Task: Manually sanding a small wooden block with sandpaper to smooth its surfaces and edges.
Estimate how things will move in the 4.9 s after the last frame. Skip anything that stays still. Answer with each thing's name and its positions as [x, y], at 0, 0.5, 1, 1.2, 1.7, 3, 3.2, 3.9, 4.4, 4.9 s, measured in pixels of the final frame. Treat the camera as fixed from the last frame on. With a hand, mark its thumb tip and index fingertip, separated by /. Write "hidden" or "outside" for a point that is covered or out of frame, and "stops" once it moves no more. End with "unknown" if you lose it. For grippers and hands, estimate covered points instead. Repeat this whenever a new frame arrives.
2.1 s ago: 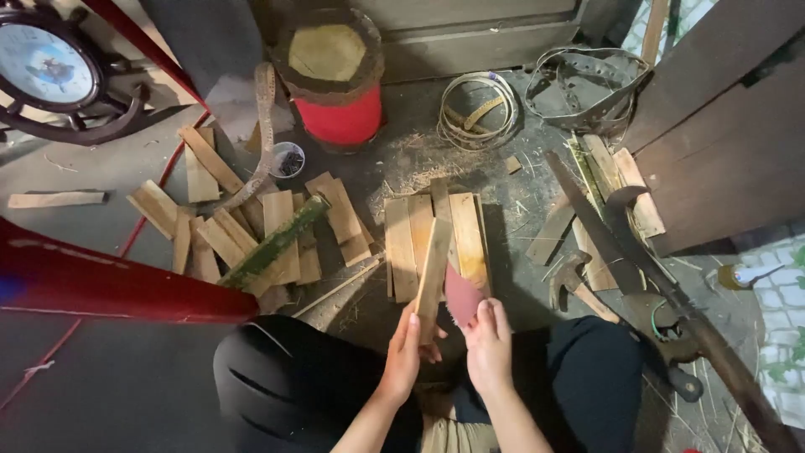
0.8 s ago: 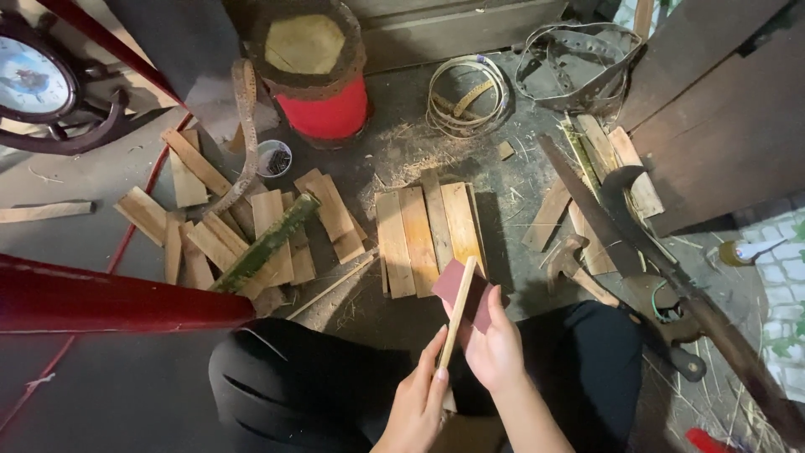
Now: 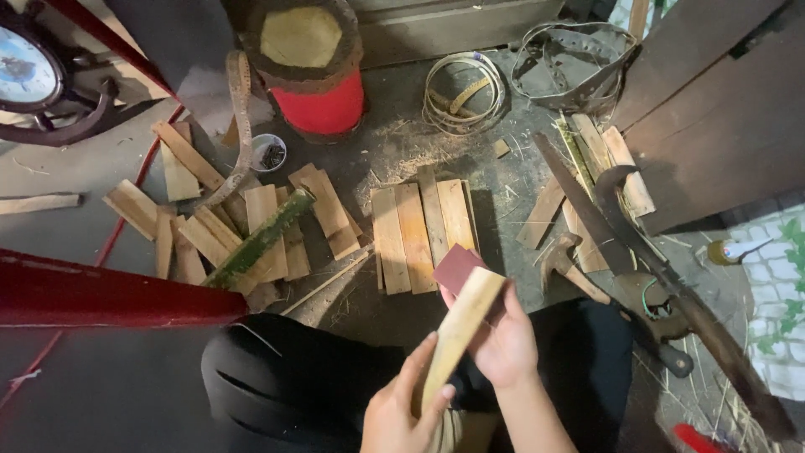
small pale wooden slat: [454, 340] [456, 342] [456, 343] [456, 344] [449, 336] [433, 318] [415, 308] [449, 336] [458, 340] [457, 339]
maroon sandpaper piece: [463, 277] [454, 283] [461, 282] [462, 282] [460, 281] [484, 301] [471, 311] [482, 291] [466, 284] [465, 283]
left hand: [448, 389]/[432, 336] [445, 385]/[433, 334] [445, 382]/[433, 333] [446, 383]/[433, 334] [439, 377]/[426, 329] [428, 343]/[422, 327] [414, 328]/[415, 319] [454, 370]/[444, 340] [454, 372]/[450, 330] [449, 371]/[451, 334]
right hand: [511, 277]/[470, 264] [489, 286]/[459, 267] [505, 283]/[467, 267] [507, 283]/[468, 267] [506, 282]/[461, 271] [510, 292]/[485, 277] [501, 306]/[472, 289] [509, 282]/[484, 258] [500, 284]/[481, 263] [500, 290]/[480, 271]

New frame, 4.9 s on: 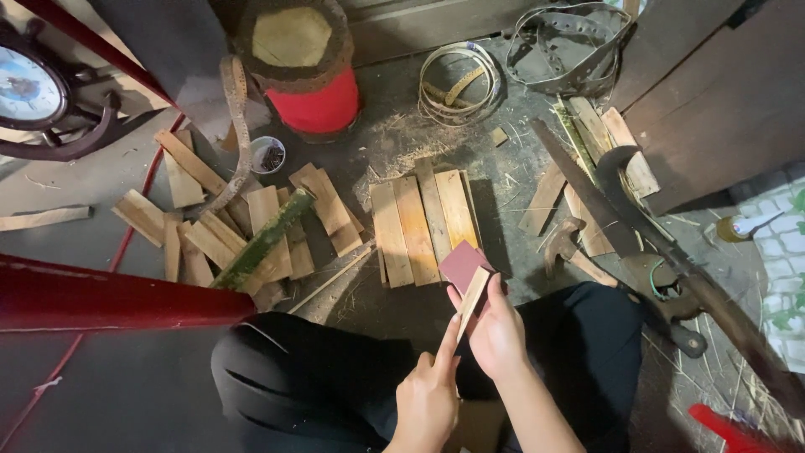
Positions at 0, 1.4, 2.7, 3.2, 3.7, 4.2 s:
small pale wooden slat: [460, 327] [449, 325] [421, 320] [444, 332] [471, 343] [451, 338]
maroon sandpaper piece: [464, 271] [468, 292] [467, 291] [463, 295] [470, 285] [476, 275]
left hand: [454, 360]/[453, 323] [446, 359]/[442, 310] [416, 340]/[417, 299] [437, 357]/[437, 315] [468, 384]/[464, 338] [449, 367]/[443, 323]
right hand: [499, 276]/[480, 258] [501, 283]/[462, 268] [483, 280]/[467, 255] [486, 278]/[459, 262] [505, 276]/[476, 256] [479, 300]/[478, 254]

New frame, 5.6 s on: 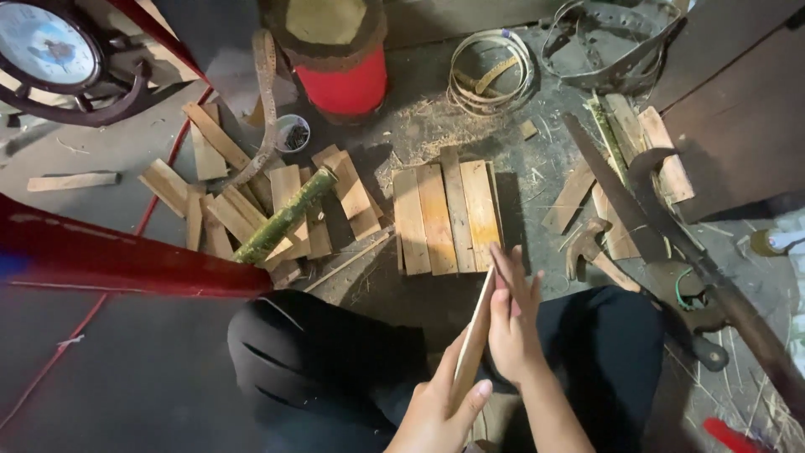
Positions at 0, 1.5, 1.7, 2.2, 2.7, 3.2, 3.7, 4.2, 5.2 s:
small pale wooden slat: [473, 342] [460, 329] [449, 330] [449, 324] [450, 310] [458, 321] [451, 327] [458, 335] [473, 335]
maroon sandpaper piece: [503, 277] [501, 274] [476, 283] [478, 273] [510, 261] [500, 275] [501, 270] [499, 279] hidden
left hand: [488, 377]/[473, 323] [467, 361]/[461, 316] [459, 356]/[452, 314] [455, 357]/[451, 316] [441, 345]/[453, 311] [453, 357]/[462, 322] [426, 342]/[452, 324] [438, 356]/[461, 329] [464, 359]/[483, 327]
right hand: [504, 286]/[488, 247] [500, 267]/[489, 230] [473, 285]/[464, 249] [478, 285]/[468, 245] [509, 268]/[499, 229] [494, 280]/[493, 239] [524, 265]/[506, 253] [506, 275]/[468, 270] [496, 271]/[482, 262]

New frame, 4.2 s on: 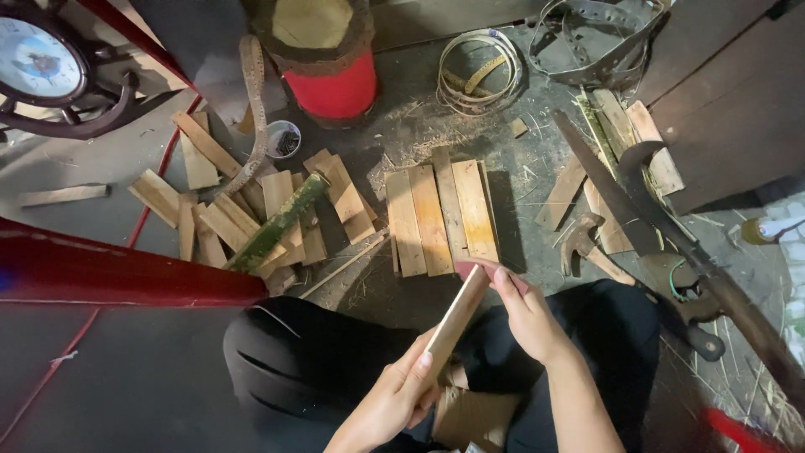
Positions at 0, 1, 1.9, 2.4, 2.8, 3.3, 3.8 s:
maroon sandpaper piece: [491, 273] hidden [474, 269] [514, 252] [475, 261] [517, 262] [470, 272]
left hand: [432, 352]/[455, 325] [458, 354]/[476, 321] [455, 357]/[466, 320] [441, 336]/[465, 317] [458, 360]/[465, 316] [443, 358]/[466, 330] [454, 365]/[463, 321]
right hand: [498, 269]/[460, 265] [488, 265]/[474, 257] [484, 257]/[463, 270] [536, 275]/[527, 234] [493, 257]/[466, 244] [556, 250]/[512, 230] [483, 256]/[462, 269]

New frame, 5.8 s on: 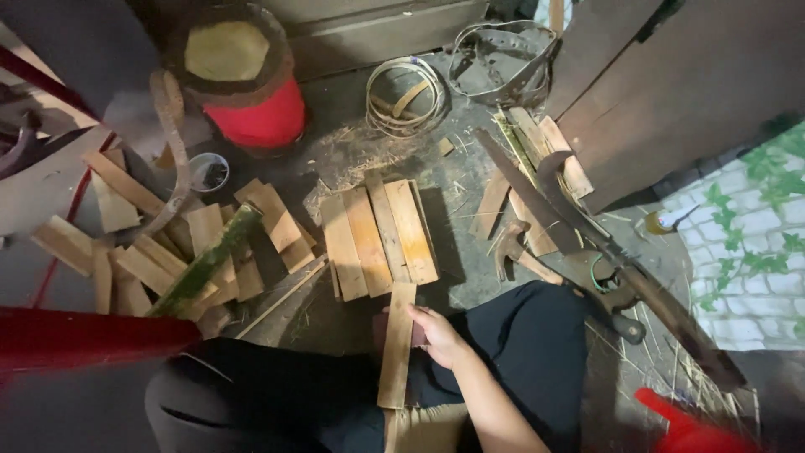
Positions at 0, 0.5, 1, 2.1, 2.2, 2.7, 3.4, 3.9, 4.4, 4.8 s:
small pale wooden slat: [398, 345] [397, 346] [397, 345] [405, 338] [405, 333] [397, 326] [387, 326] [390, 336] [390, 334] [366, 330]
maroon sandpaper piece: [394, 330] [393, 333] [399, 327] [414, 257] [414, 255] [407, 263] [402, 282] [393, 269] [392, 263] [383, 291]
right hand: [401, 302]/[401, 310] [394, 299]/[395, 307] [412, 300]/[387, 302] [434, 267]/[420, 238] [425, 273]/[414, 239] [415, 278]/[403, 246] [406, 307]/[400, 270] [397, 291]/[388, 253] [397, 291]/[391, 256] [391, 314]/[381, 280]

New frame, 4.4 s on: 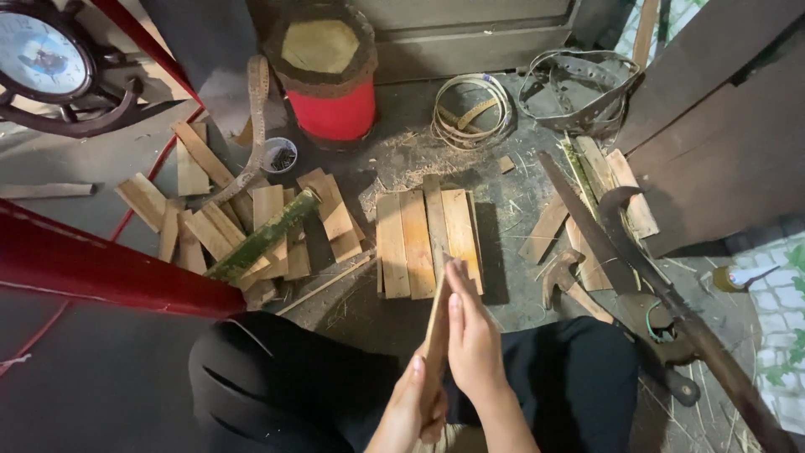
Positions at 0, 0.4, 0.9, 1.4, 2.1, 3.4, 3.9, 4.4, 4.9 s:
small pale wooden slat: [435, 342] [412, 333] [422, 349] [438, 347] [424, 348] [444, 360] [447, 358] [437, 346] [423, 345]
maroon sandpaper piece: [449, 271] [437, 297] [433, 278] [435, 280] [436, 284] [467, 293] [466, 292] [472, 297] [488, 299]
left hand: [421, 352]/[446, 329] [393, 339]/[415, 399] [413, 342]/[449, 338] [421, 356]/[452, 335] [416, 349]/[439, 328] [457, 394]/[450, 348] [463, 398]/[455, 344] [454, 373]/[448, 327] [401, 353]/[429, 323]
right hand: [450, 299]/[449, 263] [441, 321]/[436, 286] [432, 309]/[432, 271] [461, 293]/[456, 266] [437, 316]/[434, 285] [497, 297]/[479, 272] [497, 294]/[483, 263] [492, 297]/[488, 266] [514, 295]/[506, 265]

